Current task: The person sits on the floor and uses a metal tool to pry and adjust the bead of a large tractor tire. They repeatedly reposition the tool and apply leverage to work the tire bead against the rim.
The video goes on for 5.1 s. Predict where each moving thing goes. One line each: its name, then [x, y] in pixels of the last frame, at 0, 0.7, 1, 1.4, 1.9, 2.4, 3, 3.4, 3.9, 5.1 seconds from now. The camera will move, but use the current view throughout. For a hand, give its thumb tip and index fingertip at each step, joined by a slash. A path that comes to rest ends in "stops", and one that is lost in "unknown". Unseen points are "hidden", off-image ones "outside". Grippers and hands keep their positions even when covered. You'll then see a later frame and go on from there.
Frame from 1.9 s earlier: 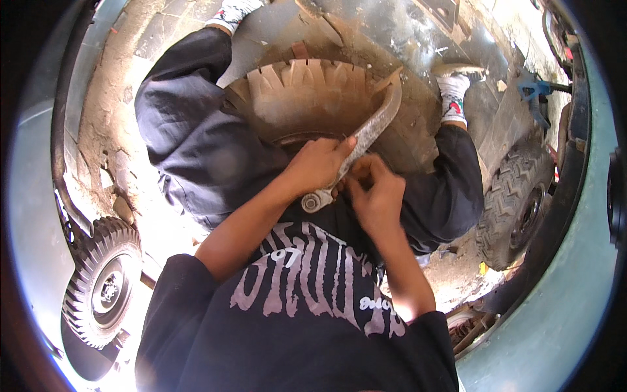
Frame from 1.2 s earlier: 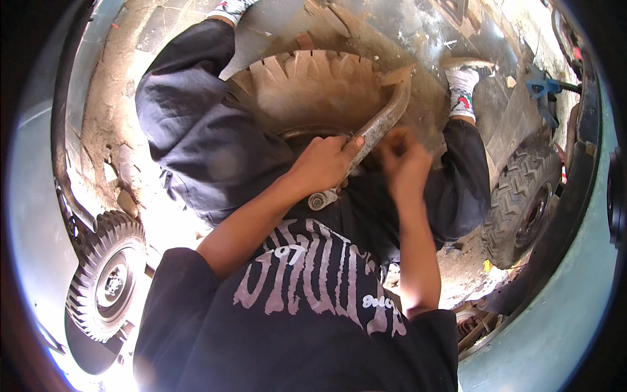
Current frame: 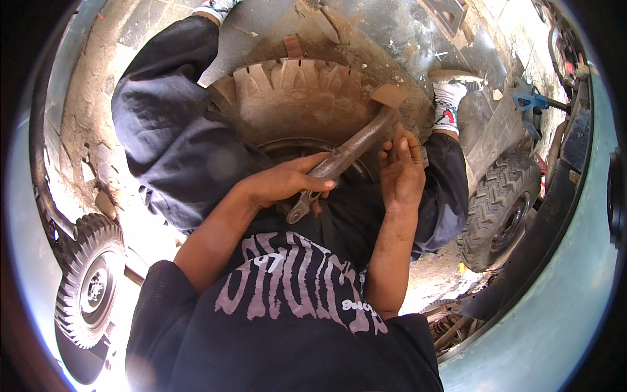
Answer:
small brown sandpaper piece: [400, 133] hidden hidden hidden hidden [397, 138] [414, 138] [402, 109] hidden hidden
left hand: [336, 182]/[339, 161] [334, 188]/[331, 154] [336, 190]/[330, 154] [331, 170]/[341, 165] [328, 162]/[342, 163] [332, 153]/[340, 156] [326, 194]/[323, 148] [323, 196]/[320, 154] [323, 196]/[318, 157] [327, 191]/[325, 159]
right hand: [403, 139]/[401, 129] [370, 139]/[371, 132] [371, 143]/[371, 134] [347, 163]/[348, 149] [349, 165]/[348, 154] [392, 140]/[398, 133] [423, 134]/[420, 134] [390, 121]/[408, 105] [356, 145]/[390, 108] [364, 121]/[397, 91]

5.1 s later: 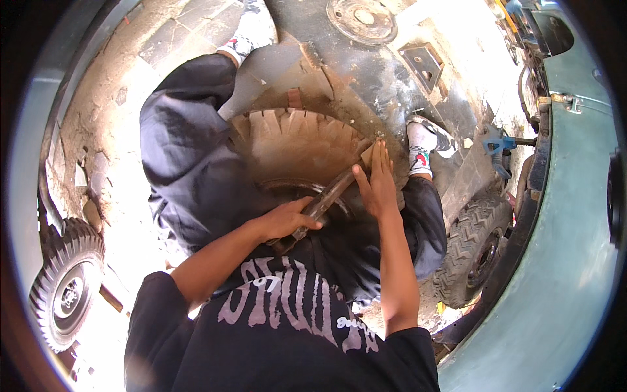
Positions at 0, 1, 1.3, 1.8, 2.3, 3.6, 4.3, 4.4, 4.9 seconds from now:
curved metal pedal lever: [329, 195] [334, 190] [339, 191] [337, 203] [341, 201] stops
small brown sandpaper piece: hidden hidden hidden hidden hidden hidden [388, 168] [389, 163] [381, 152]
left hand: [318, 226]/[315, 200] [332, 202]/[326, 209] [335, 205]/[335, 213] [334, 223]/[331, 215] [336, 236]/[328, 236] [338, 231]/[332, 233] [338, 229]/[332, 231] [338, 228]/[331, 231] [338, 228]/[330, 226]
right hand: [351, 167]/[379, 142] [335, 154]/[361, 138] [340, 152]/[365, 136] [339, 180]/[366, 158] [350, 171]/[377, 149] [363, 172]/[376, 156] [394, 160]/[395, 161] [396, 158]/[397, 161] [376, 162]/[383, 159]

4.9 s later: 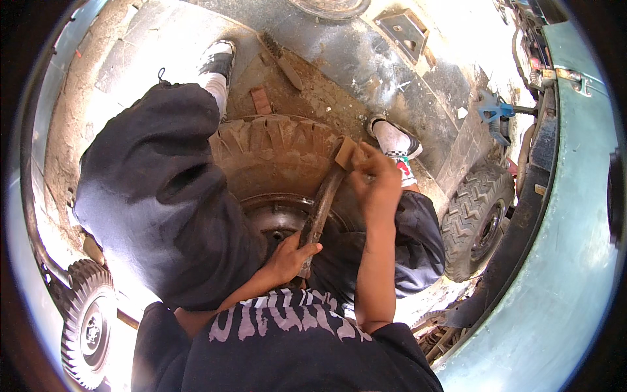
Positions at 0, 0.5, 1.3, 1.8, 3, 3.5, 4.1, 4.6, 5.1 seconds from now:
curved metal pedal lever: [320, 208] [320, 213] [320, 209] [315, 205] [312, 212] [316, 214] [312, 221] [316, 216] [317, 218]
right hand: [354, 167]/[362, 163] [318, 168]/[354, 133] [313, 156]/[350, 127] [313, 148]/[349, 124] [311, 191]/[349, 154] [311, 200]/[346, 159] unknown

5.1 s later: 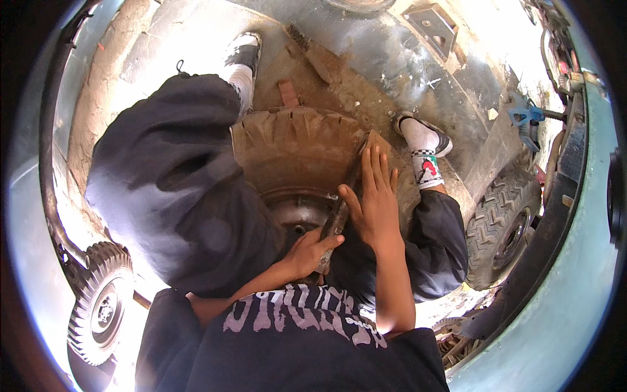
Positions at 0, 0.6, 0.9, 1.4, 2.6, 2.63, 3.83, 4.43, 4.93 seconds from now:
small brown sandpaper piece: hidden hidden hidden hidden hidden hidden [382, 151] [403, 158] [416, 152]
right hand: [341, 185]/[370, 148] [348, 169]/[377, 136] [346, 181]/[378, 146] [339, 184]/[372, 150] [349, 164]/[383, 137] [348, 170]/[382, 141] [379, 173]/[382, 155] [425, 165]/[417, 156] [418, 159]/[423, 143]

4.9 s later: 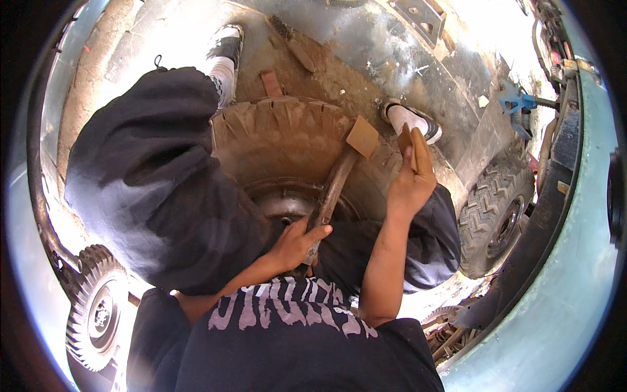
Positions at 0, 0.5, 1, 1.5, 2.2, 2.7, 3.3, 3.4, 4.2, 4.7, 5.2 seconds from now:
curved metal pedal lever: [331, 193] [333, 191] [332, 194] [333, 196] [335, 206] [342, 220] [354, 220] [352, 218] [355, 213] [352, 210] [351, 207]
small brown sandpaper piece: [405, 140] [357, 133] [377, 146] [381, 153] hidden hidden [391, 194] [384, 201] [377, 201] [372, 200] [361, 212]
left hand: [328, 227]/[323, 230] [330, 227]/[324, 230] [335, 238]/[310, 223] [328, 241]/[336, 232] [328, 239]/[327, 215] [341, 260]/[332, 228] [340, 261]/[328, 227] [338, 261]/[327, 228] [340, 255]/[328, 230] [335, 255]/[323, 230] [337, 254]/[323, 225]
right hand: [407, 147]/[412, 131] [334, 146]/[370, 117] [364, 151]/[386, 128] [386, 163]/[393, 150] [337, 195]/[354, 166] [355, 197]/[378, 169] [365, 195]/[394, 176] [361, 204]/[390, 182] [367, 197]/[387, 172] [371, 211]/[377, 177] [358, 225]/[373, 191]

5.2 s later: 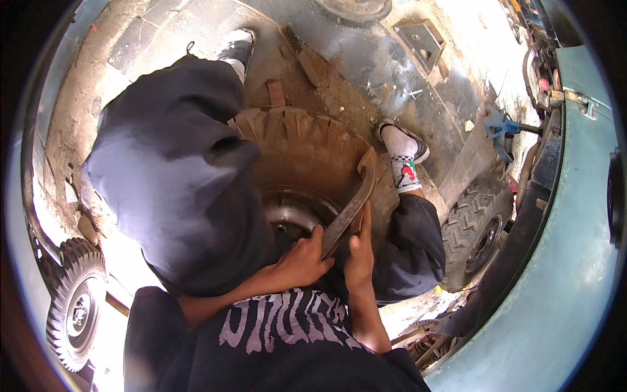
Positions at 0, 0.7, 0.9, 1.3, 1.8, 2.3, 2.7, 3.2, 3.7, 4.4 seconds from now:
small brown sandpaper piece: [358, 221] hidden hidden hidden hidden hidden hidden hidden hidden [320, 274]
left hand: [330, 262]/[316, 234] [330, 261]/[315, 238] [329, 261]/[313, 242] [330, 262]/[314, 240] [328, 258]/[311, 239] [326, 259]/[310, 239] [324, 237]/[320, 236] [331, 227]/[331, 234] [331, 226]/[331, 236] [330, 217]/[336, 229]
right hand: [357, 233]/[367, 202] [354, 202]/[390, 172] [364, 200]/[394, 171] [354, 203]/[392, 174] [349, 190]/[390, 167] [356, 203]/[387, 181] [320, 244]/[362, 203] [307, 282]/[349, 234] [297, 284]/[338, 240] [328, 286]/[356, 262]

